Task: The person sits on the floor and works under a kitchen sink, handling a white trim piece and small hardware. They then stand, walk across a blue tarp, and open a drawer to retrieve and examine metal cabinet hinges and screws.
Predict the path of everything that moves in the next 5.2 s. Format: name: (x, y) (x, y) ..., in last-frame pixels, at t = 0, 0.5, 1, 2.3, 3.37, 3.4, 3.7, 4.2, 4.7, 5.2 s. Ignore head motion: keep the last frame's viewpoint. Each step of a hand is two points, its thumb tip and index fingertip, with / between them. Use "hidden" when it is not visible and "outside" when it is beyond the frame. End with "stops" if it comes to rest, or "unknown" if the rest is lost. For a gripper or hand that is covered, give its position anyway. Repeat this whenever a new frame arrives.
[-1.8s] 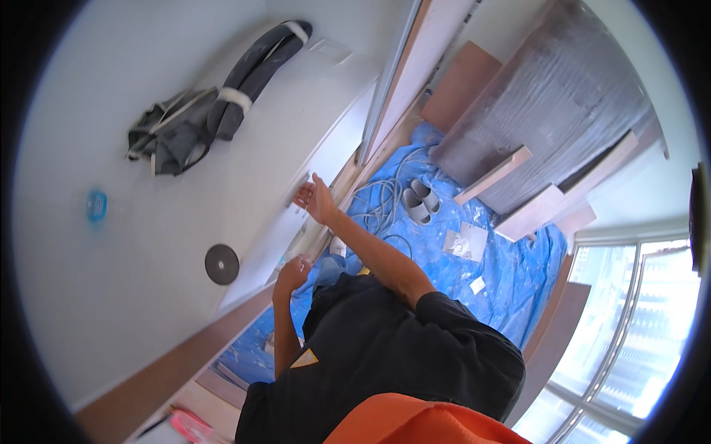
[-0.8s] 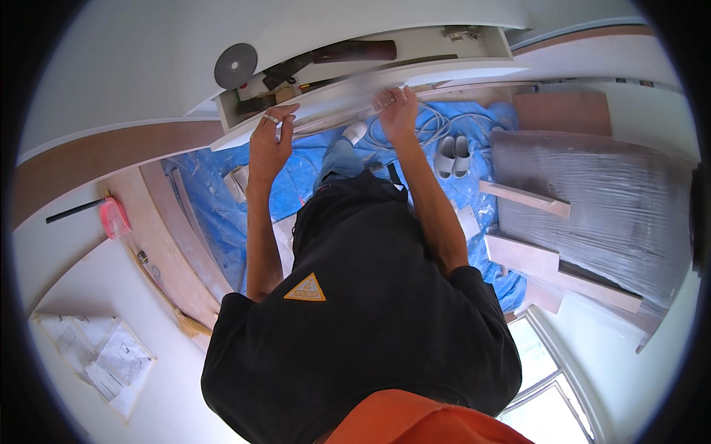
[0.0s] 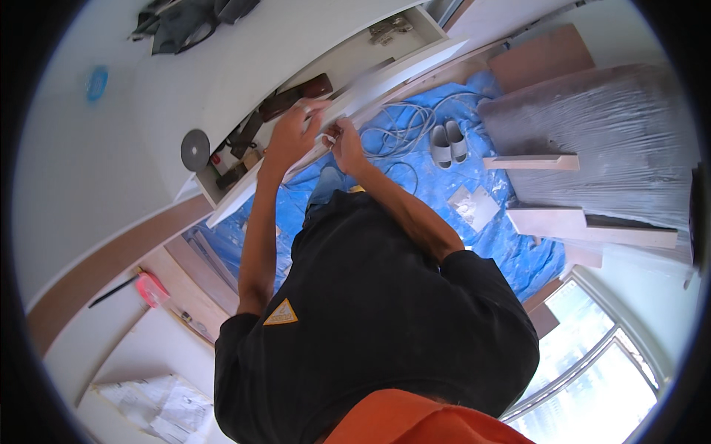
white wooden drawer: (322, 105) (336, 117) (348, 125) (338, 136) stops
metal cabinet hinge: hidden hidden (402, 56) (421, 86) (393, 102) (394, 102) (392, 99) (388, 97) (382, 98) (382, 106)
metal cabinet hinge: hidden hidden (427, 70) (421, 109) (420, 118) (420, 118) (421, 112) (420, 110) (419, 113) (400, 115)
white cigarette: (308, 111) (368, 93) hidden hidden hidden hidden (361, 99) (355, 98) (352, 100) hidden
left hand: (318, 114)/(323, 105) (382, 95)/(386, 93) (426, 90)/(415, 58) (430, 106)/(412, 87) (385, 108)/(390, 98) (385, 109)/(390, 99) (383, 108)/(388, 96) (376, 105)/(382, 94) (369, 107)/(377, 95) (385, 105)/(380, 99)
right hand: (338, 120)/(333, 122) (350, 150)/(346, 152) (371, 179)/(366, 179) (394, 182)/(388, 182) (426, 131)/(419, 118) (425, 132)/(419, 119) (424, 127)/(420, 115) (426, 124)/(420, 111) (428, 126)/(418, 113) (413, 124)/(410, 119)

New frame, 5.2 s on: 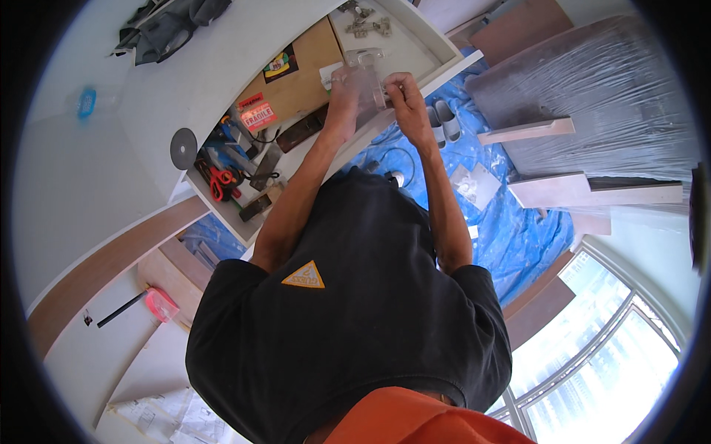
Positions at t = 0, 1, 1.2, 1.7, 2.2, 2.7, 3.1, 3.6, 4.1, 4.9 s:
metal cabinet hinge: (358, 75) (343, 77) (342, 79) (334, 73) (328, 80) (325, 80) (325, 80) (328, 80) (327, 80) (331, 104)
metal cabinet hinge: (377, 80) (353, 92) (351, 92) (340, 88) (344, 97) stops
white cigarette: hidden hidden hidden hidden (390, 88) hidden hidden hidden hidden (394, 71)
left hand: (360, 73)/(356, 70) (358, 87)/(349, 78) (355, 85)/(353, 78) (345, 84)/(347, 79) (323, 78)/(338, 77) (319, 79)/(333, 76) (319, 79)/(334, 76) (320, 79)/(334, 76) (318, 81)/(334, 79) (323, 95)/(343, 93)
right hand: (391, 87)/(387, 83) (361, 116)/(366, 102) (359, 116)/(364, 103) (361, 107)/(366, 101) (397, 80)/(386, 77) (395, 80)/(382, 75) stops

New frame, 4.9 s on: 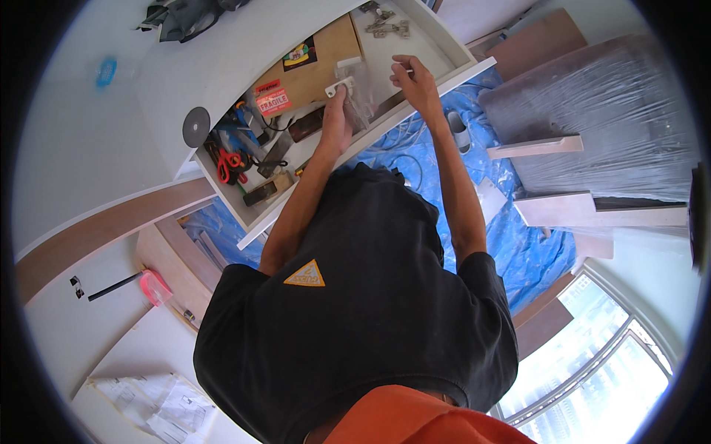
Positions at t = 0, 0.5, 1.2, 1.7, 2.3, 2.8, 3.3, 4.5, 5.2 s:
metal cabinet hinge: (345, 97) (344, 97) (349, 102) (357, 119) (292, 164) (287, 185) (292, 182) (284, 191) (276, 201)
metal cabinet hinge: (357, 93) (355, 98) (359, 105) (370, 113) (298, 153) (276, 168) (286, 164) (280, 172) (267, 189)
cardboard box with stickers: (308, 68) (308, 68) (308, 68) (308, 68) (315, 76) (311, 67) (316, 81) stops
white cigarette: (409, 71) (386, 65) (392, 71) (405, 85) (375, 79) hidden hidden (420, 87) hidden
left hand: (339, 87)/(358, 87) (336, 91)/(353, 92) (341, 93)/(358, 93) (359, 112)/(372, 111) (283, 164)/(296, 151) (278, 184)/(290, 175) (287, 183)/(296, 171) (278, 191)/(290, 176) (267, 203)/(274, 190)
right hand: (397, 66)/(396, 61) (382, 68)/(387, 62) (387, 74)/(390, 67) (399, 89)/(403, 80) (366, 108)/(352, 80) (355, 72)/(344, 36) (381, 121)/(383, 100) (406, 88)/(408, 79) (411, 35)/(406, 27)

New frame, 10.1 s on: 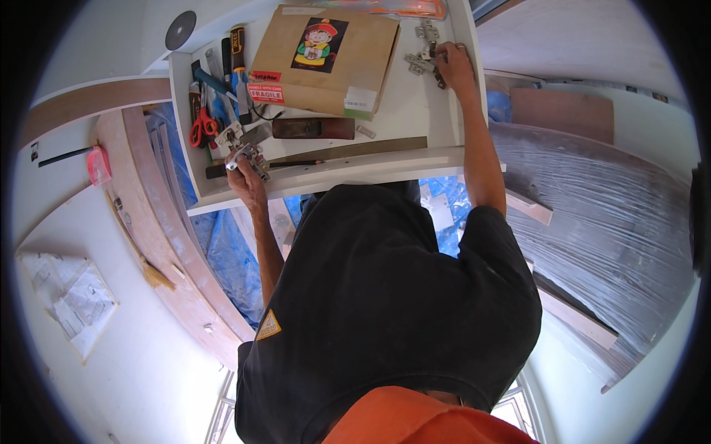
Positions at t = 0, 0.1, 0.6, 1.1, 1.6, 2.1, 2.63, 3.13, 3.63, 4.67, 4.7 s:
right hand: (438, 53)/(440, 50) (437, 53)/(440, 50) (438, 51)/(440, 49) (461, 36)/(459, 32) (479, 38)/(478, 34) stops

